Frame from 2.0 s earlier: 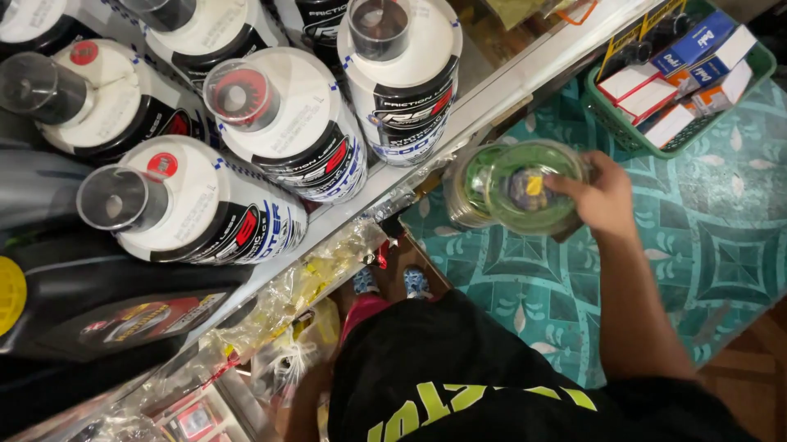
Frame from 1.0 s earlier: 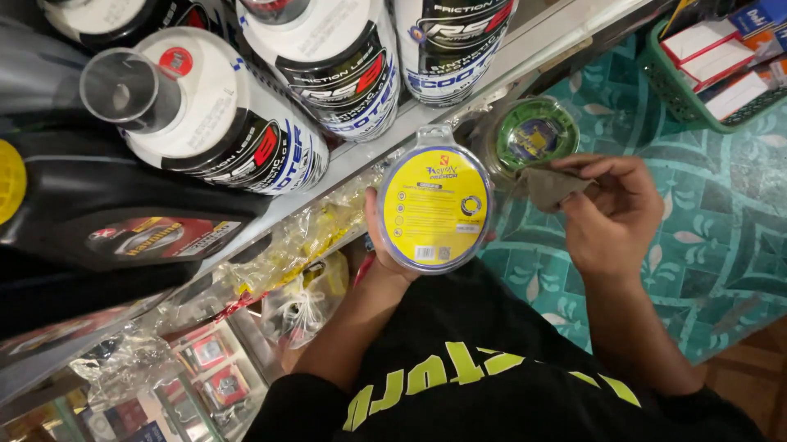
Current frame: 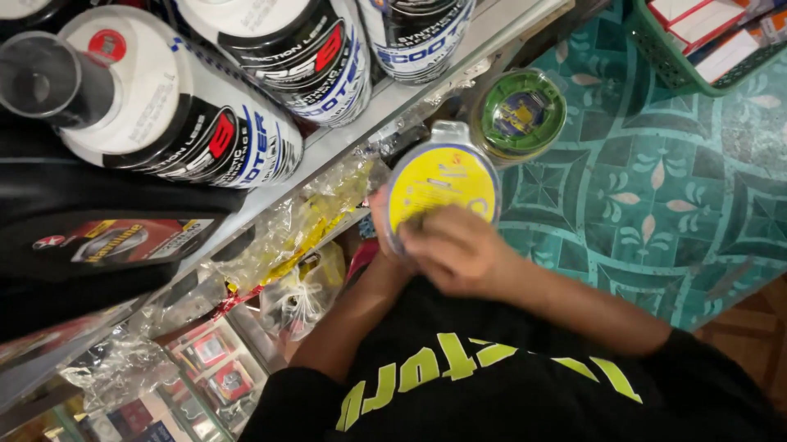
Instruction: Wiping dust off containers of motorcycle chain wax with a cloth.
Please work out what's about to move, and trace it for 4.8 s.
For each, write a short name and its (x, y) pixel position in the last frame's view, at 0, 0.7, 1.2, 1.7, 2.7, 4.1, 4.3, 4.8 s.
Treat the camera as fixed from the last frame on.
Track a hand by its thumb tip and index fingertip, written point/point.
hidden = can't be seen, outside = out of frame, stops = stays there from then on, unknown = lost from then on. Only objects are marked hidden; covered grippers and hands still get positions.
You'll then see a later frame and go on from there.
round green and yellow wax container in clear pack: (443, 196) (444, 184) (438, 194) (485, 175) (454, 191) (464, 202) stops
small grey-brown cloth: (416, 225) (418, 203) (468, 110) (549, 191) (486, 109) (492, 149) (509, 143) (496, 152)
left hand: (381, 175)/(437, 163) (382, 168)/(442, 157) (397, 176)/(443, 166) (433, 176)/(426, 145) (423, 153)/(442, 179) (448, 173)/(450, 210) (441, 171)/(438, 210) (443, 176)/(443, 215)
right hand: (414, 247)/(407, 230) (412, 261)/(402, 220) (444, 236)/(452, 147) (538, 166)/(540, 147) (453, 203)/(474, 133) (478, 180)/(477, 174) (501, 166)/(498, 163) (489, 175)/(484, 173)

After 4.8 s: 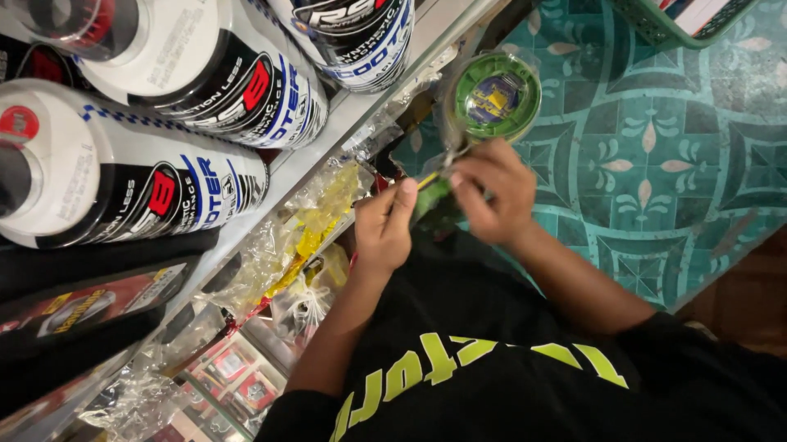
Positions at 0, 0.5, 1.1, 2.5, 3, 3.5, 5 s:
round green and yellow wax container in clear pack: (434, 203) (415, 184) (428, 196) (395, 181) (410, 185) (406, 216) (378, 213)
small grey-brown cloth: (455, 153) (485, 148) (489, 140) (438, 229) (459, 210) (411, 176) (464, 208)
left hand: (407, 185)/(414, 223) (343, 178)/(371, 190) (420, 206)/(401, 186) (367, 208)/(351, 197) (413, 209)/(393, 186) (440, 225)/(425, 212) (381, 209)/(360, 194)
right hand: (451, 179)/(448, 176) (490, 164)/(483, 168) (474, 177)/(487, 149) (450, 204)/(445, 195) (487, 165)/(467, 180) (432, 215)/(415, 194) (468, 187)/(474, 191)

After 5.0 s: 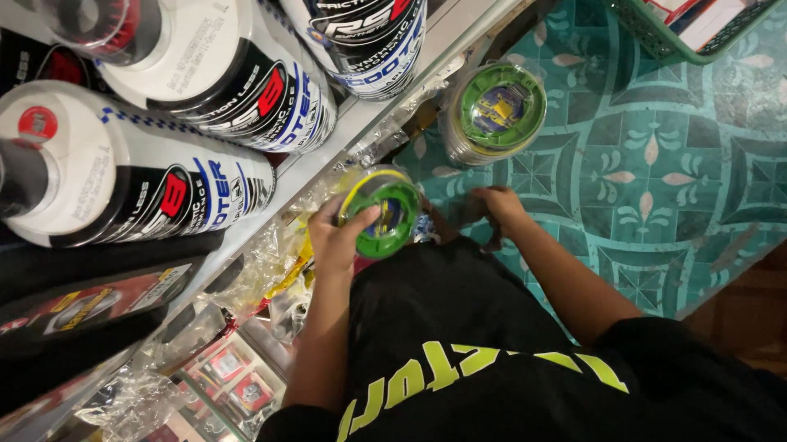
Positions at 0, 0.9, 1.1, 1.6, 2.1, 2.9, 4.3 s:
round green and yellow wax container in clear pack: (382, 215) (395, 213) (401, 212) (434, 207) (452, 168) (442, 153) (442, 153)
round green and yellow wax container in clear pack: (502, 108) (521, 93) (539, 82) (547, 83) (547, 83) (549, 80) (434, 209)
small grey-brown cloth: (465, 211) (466, 206) (482, 205) (469, 223) (489, 166) (551, 150) (502, 192)
stack of round green wax containers: (475, 133) (491, 110) (503, 104) (518, 95) stops
left hand: (384, 211)/(363, 196) (401, 207)/(386, 199) (405, 206)/(391, 199) (432, 184)/(423, 193) (422, 213)/(416, 207) (376, 265)/(368, 262) (430, 242)/(416, 195)
right hand: (470, 191)/(475, 195) (469, 174)/(477, 173) (486, 170)/(494, 175) (448, 212)/(455, 194) (464, 173)/(486, 170) (555, 100)/(570, 129) (482, 218)/(484, 179)

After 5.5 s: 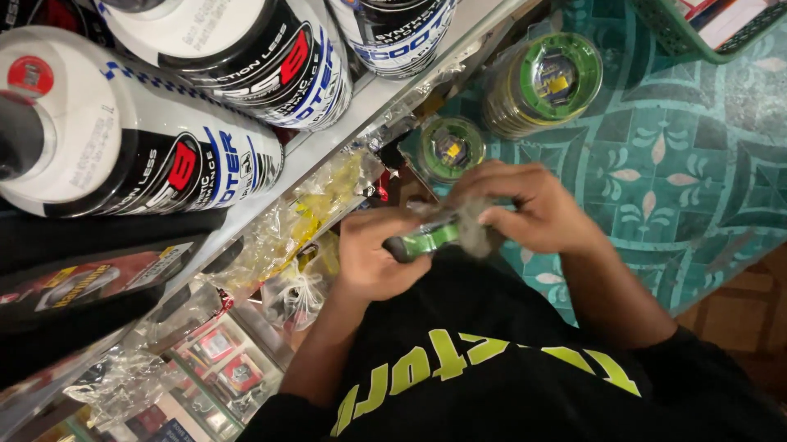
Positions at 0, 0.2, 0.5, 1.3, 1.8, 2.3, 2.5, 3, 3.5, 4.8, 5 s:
round green and yellow wax container in clear pack: (425, 236) (428, 221) (434, 208) (407, 219) (371, 197) (408, 189) (379, 194) (414, 194) (396, 205) (416, 200) (406, 205)
small grey-brown cloth: (473, 230) (495, 212) (492, 214) (434, 186) (394, 192) (387, 184) (407, 181) (382, 189) (420, 174) (409, 185) (428, 156)
left hand: (432, 250)/(427, 236) (426, 249)/(411, 218) (440, 225)/(413, 187) (388, 212)/(408, 152) (323, 188)/(398, 145) (338, 152)/(426, 133) (306, 156)/(387, 110) (370, 153)/(416, 126) (388, 157)/(407, 144) (370, 160)/(426, 140) (356, 151)/(433, 125)
right hand: (477, 216)/(459, 206) (499, 209)/(485, 211) (489, 231)/(482, 185) (427, 201)/(436, 142) (399, 287)/(378, 219) (397, 283)/(380, 219) (408, 260)/(390, 219) (403, 318)/(374, 232) (424, 243)/(408, 194) (413, 277)/(395, 219) (419, 265)/(413, 179)

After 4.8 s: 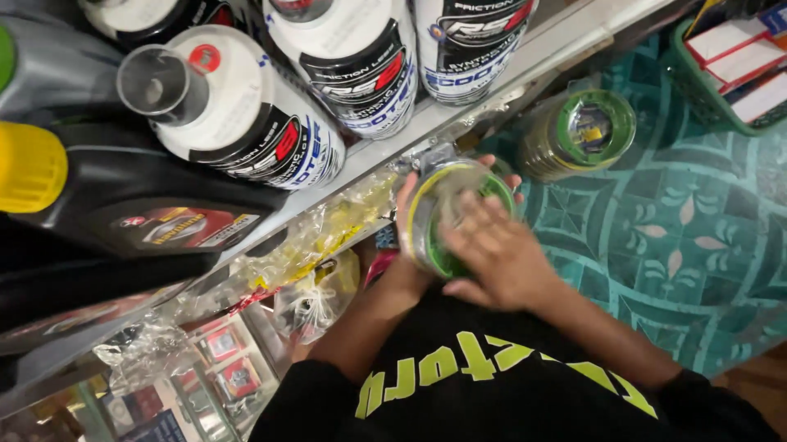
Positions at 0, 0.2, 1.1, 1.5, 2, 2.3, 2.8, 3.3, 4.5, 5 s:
round green and yellow wax container in clear pack: (457, 217) (449, 219) (448, 214) (502, 210) (478, 210) (478, 211) (475, 221) (468, 214) (458, 210) (461, 212)
small grey-brown cloth: (459, 199) (482, 174) (432, 210) (553, 270) (562, 151) (462, 212) (478, 213) (488, 221) (497, 185) (490, 190)
left hand: (425, 173)/(477, 163) (414, 162)/(487, 150) (405, 175)/(454, 177) (462, 212)/(465, 202) (419, 184)/(444, 189) (424, 189)/(450, 186) (440, 198)/(448, 196) (425, 191)/(432, 183) (416, 174)/(433, 185) (418, 189)/(441, 187)
right hand: (449, 285)/(442, 228) (459, 272)/(464, 193) (434, 301)/(434, 241) (541, 207)/(550, 167) (556, 188)/(561, 160) (486, 226)/(487, 193) (469, 239)/(460, 228) (445, 271)/(447, 266) (472, 238)/(455, 216) (468, 264)/(458, 211)

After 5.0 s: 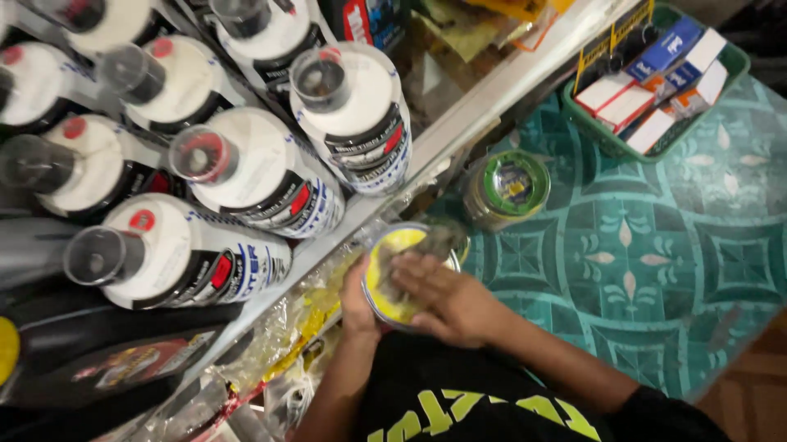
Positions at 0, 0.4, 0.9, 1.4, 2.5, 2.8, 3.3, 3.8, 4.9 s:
round green and yellow wax container in clear pack: (409, 273) (409, 272) (407, 273) (404, 273) (404, 268) (418, 259) (433, 272) (413, 275) (436, 251)
small grey-brown cloth: (418, 252) (416, 290) (410, 278) (422, 284) (421, 279) (475, 272) (483, 241) (411, 271) hidden
left hand: (366, 262)/(386, 254) (362, 257)/(374, 248) (366, 253)/(386, 250) (367, 245)/(375, 245) (359, 246)/(384, 245) (364, 246)/(393, 253) (375, 248)/(402, 260) (364, 251)/(387, 267) (397, 283)/(394, 285)
right hand: (415, 324)/(395, 277) (425, 355)/(400, 310) (417, 324)/(394, 299) (428, 323)/(414, 305) (419, 323)/(406, 298) (464, 268)/(457, 267) (483, 242)/(482, 232) (409, 318)/(408, 253) (435, 290)/(436, 227)

